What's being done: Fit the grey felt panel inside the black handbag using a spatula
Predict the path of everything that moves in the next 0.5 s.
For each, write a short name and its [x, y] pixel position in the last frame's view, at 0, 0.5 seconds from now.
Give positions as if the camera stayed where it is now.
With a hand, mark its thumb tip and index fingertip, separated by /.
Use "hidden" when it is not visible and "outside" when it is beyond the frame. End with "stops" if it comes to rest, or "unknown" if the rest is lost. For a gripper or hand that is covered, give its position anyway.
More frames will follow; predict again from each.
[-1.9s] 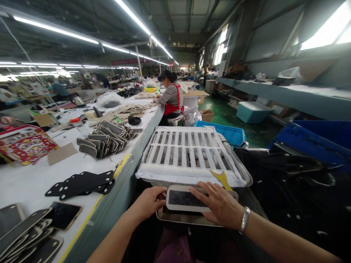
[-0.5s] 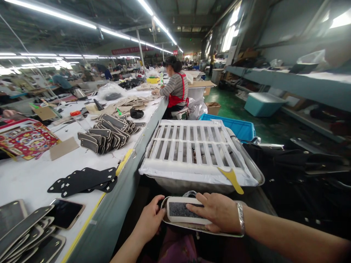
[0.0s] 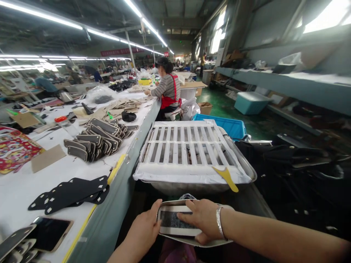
black handbag with cream lining: [195, 229] [198, 220]
grey felt panel with cream border: [189, 221] [204, 224]
left hand: [159, 218]/[162, 201] [185, 219]/[189, 213]
right hand: [200, 243]/[179, 215] [223, 205]/[215, 192]

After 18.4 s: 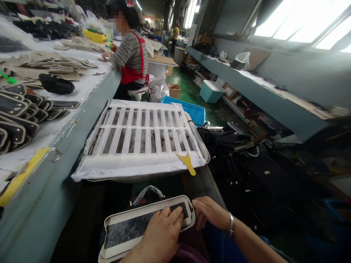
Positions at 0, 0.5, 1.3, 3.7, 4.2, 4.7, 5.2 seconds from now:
black handbag with cream lining: [145, 228] [146, 226] [146, 227] [156, 230] [153, 223] [153, 224] [149, 224]
grey felt panel with cream border: [145, 226] [146, 225] [146, 226] [160, 232] [154, 226] [153, 227] [149, 227]
left hand: [182, 245]/[185, 214] [187, 247]/[185, 215] [187, 250]/[185, 216] unknown
right hand: [191, 201]/[193, 214] [195, 207]/[194, 211] [193, 205]/[193, 211] [183, 205]/[185, 208] [178, 208]/[173, 205] [161, 209]/[154, 211] [136, 214]/[130, 217]

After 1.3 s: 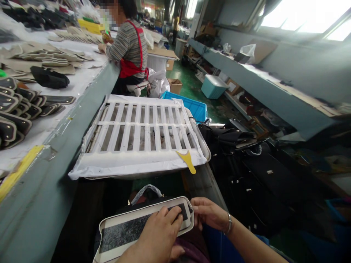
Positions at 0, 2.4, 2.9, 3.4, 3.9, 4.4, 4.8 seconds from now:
black handbag with cream lining: [144, 229] [153, 233] [151, 226] [151, 227] [147, 228] [145, 226] [148, 223]
grey felt panel with cream border: [144, 228] [158, 236] [152, 229] [151, 230] [146, 230] [144, 229] [149, 227]
right hand: [193, 207]/[193, 212] [183, 208]/[184, 209] [177, 210]/[172, 206] [159, 211]/[153, 212] [132, 217]/[127, 219] [109, 223]/[116, 226] [170, 203]/[162, 196]

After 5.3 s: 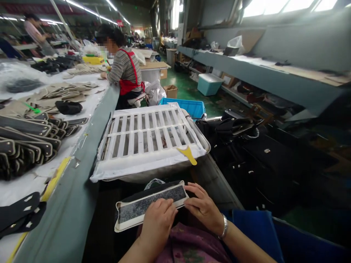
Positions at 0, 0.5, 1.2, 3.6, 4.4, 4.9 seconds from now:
black handbag with cream lining: [151, 205] [153, 203] [151, 206] [153, 198] [163, 190] [160, 198]
grey felt panel with cream border: [151, 205] [153, 203] [151, 206] [154, 202] [177, 193] [166, 198]
yellow plastic spatula: [188, 154] [188, 154] [188, 154] [188, 154] [192, 174] [197, 193]
left hand: [174, 210]/[177, 209] [174, 204]/[176, 209] [166, 208]/[166, 202] unknown
right hand: [187, 203]/[184, 205] [188, 201]/[185, 200] [188, 219]/[176, 206] [166, 213]/[157, 204] [187, 154]/[189, 154] [205, 184]/[213, 192]

